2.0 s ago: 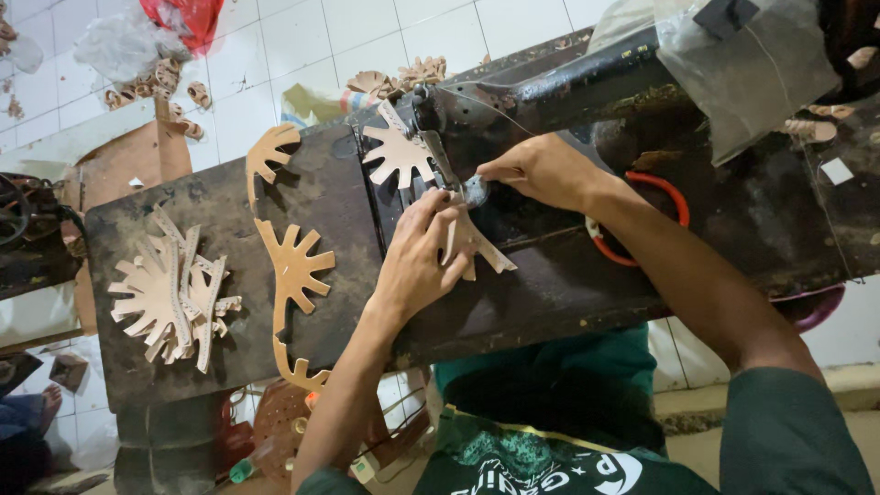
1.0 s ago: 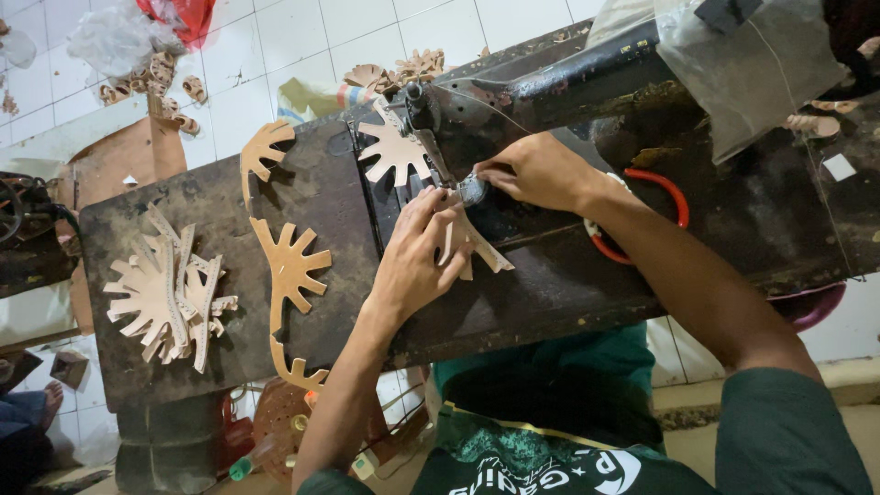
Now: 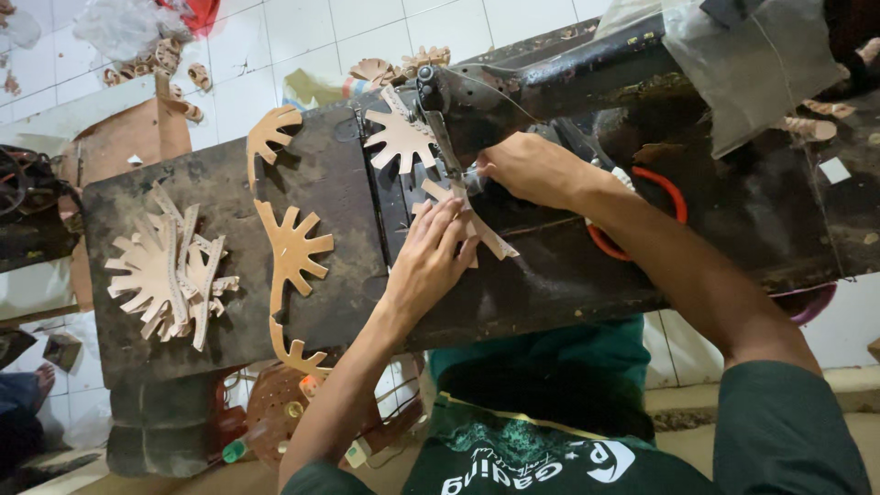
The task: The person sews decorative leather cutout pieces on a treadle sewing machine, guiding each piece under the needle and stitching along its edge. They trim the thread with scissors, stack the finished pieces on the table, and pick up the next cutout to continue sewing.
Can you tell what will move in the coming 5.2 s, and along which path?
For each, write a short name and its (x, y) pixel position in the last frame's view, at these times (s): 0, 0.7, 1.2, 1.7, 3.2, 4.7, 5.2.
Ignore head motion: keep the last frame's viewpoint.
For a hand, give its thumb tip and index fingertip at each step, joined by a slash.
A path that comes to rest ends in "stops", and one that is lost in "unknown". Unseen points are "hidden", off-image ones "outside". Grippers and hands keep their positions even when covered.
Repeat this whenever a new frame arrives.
fan-shaped tan leather cutout: (465, 223) (464, 221) (461, 214) (456, 207) (438, 188) (438, 179) (435, 174)
left hand: (475, 239)/(465, 217) (477, 253)/(467, 217) (473, 247)/(465, 208) (469, 239)/(465, 203) (454, 231)/(461, 200) (463, 217)/(454, 197) (461, 209)/(438, 180)
right hand: (480, 172)/(483, 164) (492, 168)/(481, 162) (485, 164)/(495, 164) (506, 155)/(513, 163) (507, 144)/(506, 142) (494, 195)/(487, 188) (490, 211)/(472, 193)

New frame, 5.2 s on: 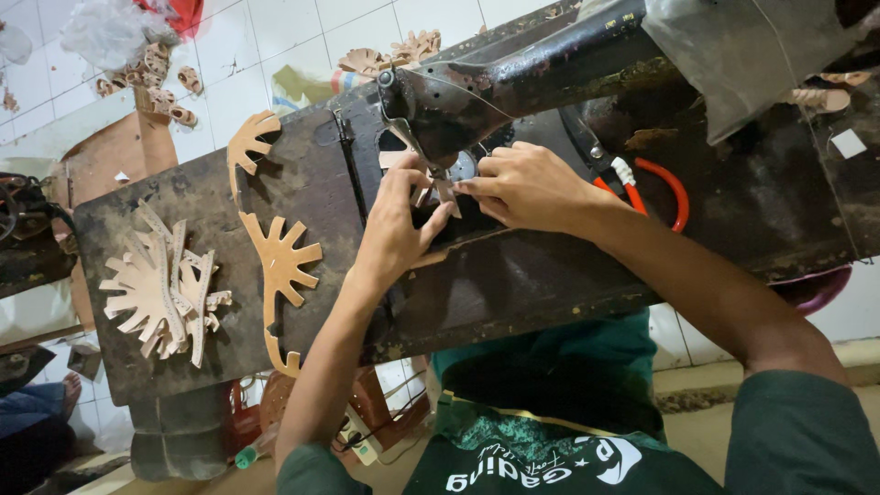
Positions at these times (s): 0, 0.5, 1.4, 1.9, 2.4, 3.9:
red-handled scissors: (616, 179) (616, 179) (616, 179) (616, 179) (616, 179) (461, 201)
fan-shaped tan leather cutout: (419, 172) (408, 156) (396, 121) (404, 189) (436, 221) (396, 192)
left hand: (449, 206)/(422, 179) (442, 193)/(418, 161) (408, 109)/(386, 89) (394, 214)/(401, 203) (423, 258)/(435, 239) (376, 183)/(364, 155)
right hand: (480, 207)/(460, 190) (481, 205)/(465, 189) outside (570, 214)/(574, 202) (451, 216)/(451, 193) (459, 239)/(476, 186)

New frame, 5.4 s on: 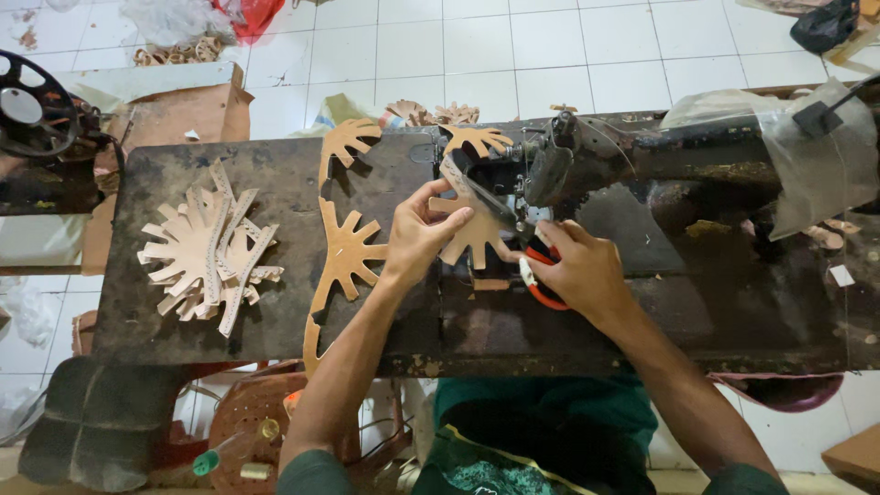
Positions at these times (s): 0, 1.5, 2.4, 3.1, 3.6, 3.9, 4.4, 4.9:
red-handled scissors: (529, 241) (658, 245) (651, 235) (690, 254) stops
fan-shaped tan leather cutout: (476, 226) (456, 181) stops
fan-shaped tan leather cutout: hidden hidden (185, 248) (519, 278) (516, 285) (524, 308) stops
left hand: (469, 213)/(462, 184) (449, 128)/(434, 87) (204, 295)/(183, 293) (552, 331)/(528, 324) (510, 272)/(478, 233) (514, 292)/(511, 280) (514, 298)/(519, 291) (517, 283)/(521, 279)
right hand: (529, 260)/(540, 225) (648, 268)/(681, 241) (665, 276)/(683, 258) (553, 309)/(550, 283) (544, 302)/(546, 278) (541, 303)/(541, 289) (534, 307)/(534, 293) (535, 300)/(534, 288)

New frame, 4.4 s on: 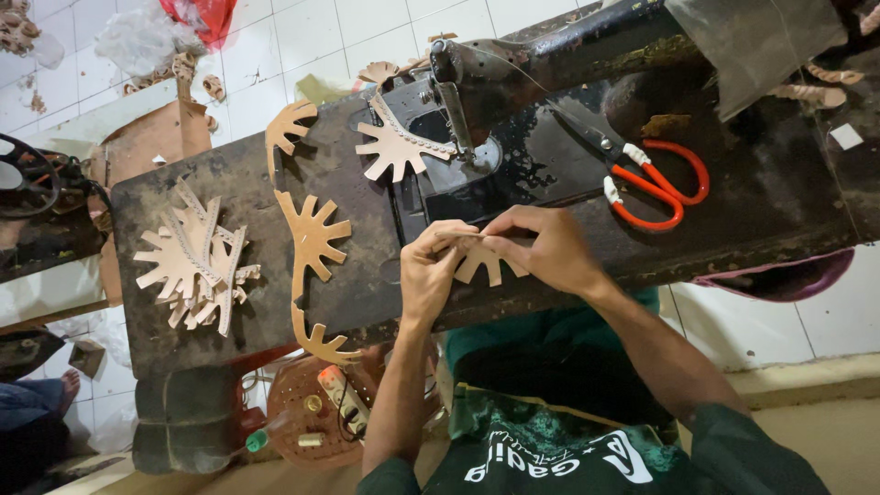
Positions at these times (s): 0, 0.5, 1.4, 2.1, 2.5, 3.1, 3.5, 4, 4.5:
fan-shaped tan leather cutout: (483, 254) (483, 254) (480, 226) (483, 226) (488, 225) (478, 207) (471, 195) (467, 179) (455, 165)
left hand: (470, 241)/(474, 232) (464, 226)/(470, 220) (483, 199)/(471, 172) (483, 197)/(472, 171) (489, 210)/(472, 171) (487, 211)/(472, 177) (487, 206)/(475, 177) (479, 192)/(470, 170) (494, 206)/(473, 176)
right hand: (488, 246)/(489, 232) (489, 238)/(488, 226) (489, 107)/(484, 75) (511, 145)/(511, 146) (502, 187)/(485, 169) (502, 189)/(489, 172) (499, 187)/(486, 170) stops

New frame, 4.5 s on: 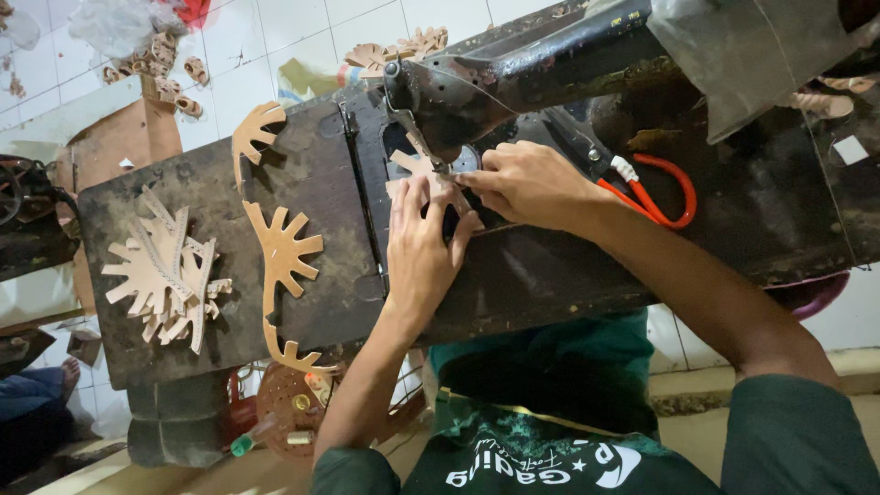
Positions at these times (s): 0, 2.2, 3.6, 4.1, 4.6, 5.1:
fan-shaped tan leather cutout: (429, 177) (398, 116) (353, 252) (339, 236) (336, 199) (331, 206)
left hand: (471, 220)/(447, 189) (420, 113)/(385, 75) (340, 242)/(353, 264) (310, 227)/(324, 241) (340, 219)/(341, 193) (332, 222)/(326, 190)
right hand: (479, 197)/(460, 178) outside (621, 118)/(642, 73) (414, 241)/(399, 208) (415, 217)/(410, 205) (419, 230)/(415, 220)

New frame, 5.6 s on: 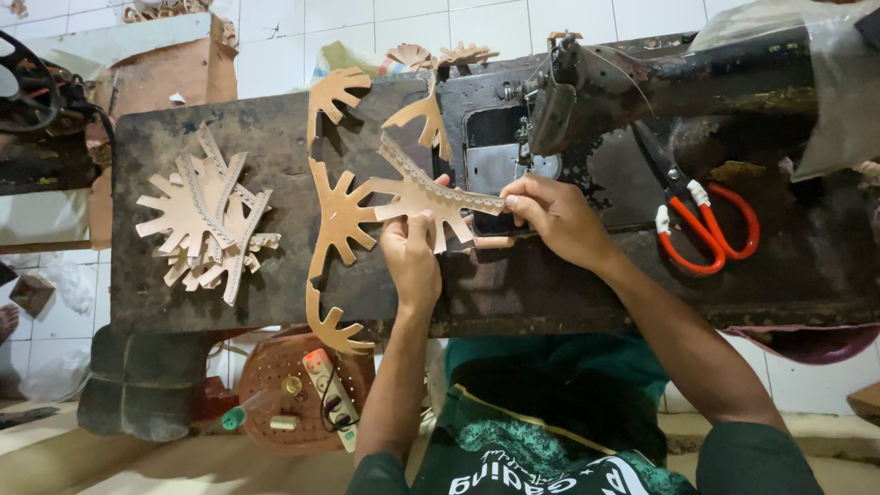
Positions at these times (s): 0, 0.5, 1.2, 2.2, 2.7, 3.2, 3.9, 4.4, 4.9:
fan-shaped tan leather cutout: (426, 198) (441, 224) (422, 184) hidden hidden hidden hidden hidden hidden
fan-shaped tan leather cutout: hidden hidden hidden hidden (183, 202) (187, 172) (527, 240) stops
left hand: (425, 211)/(424, 179) (456, 226)/(444, 198) (436, 187)/(408, 149) (477, 134)/(480, 93) (249, 235)/(238, 220) (193, 164)/(161, 143) (532, 200)/(529, 181) stops
right hand: (512, 201)/(503, 204) (521, 190)/(510, 195) (514, 237)/(511, 217) (532, 236)/(535, 224) (533, 235)/(536, 220) (534, 233)/(536, 218) (575, 214)/(579, 188) (568, 141)/(571, 146) (544, 155)/(559, 154)

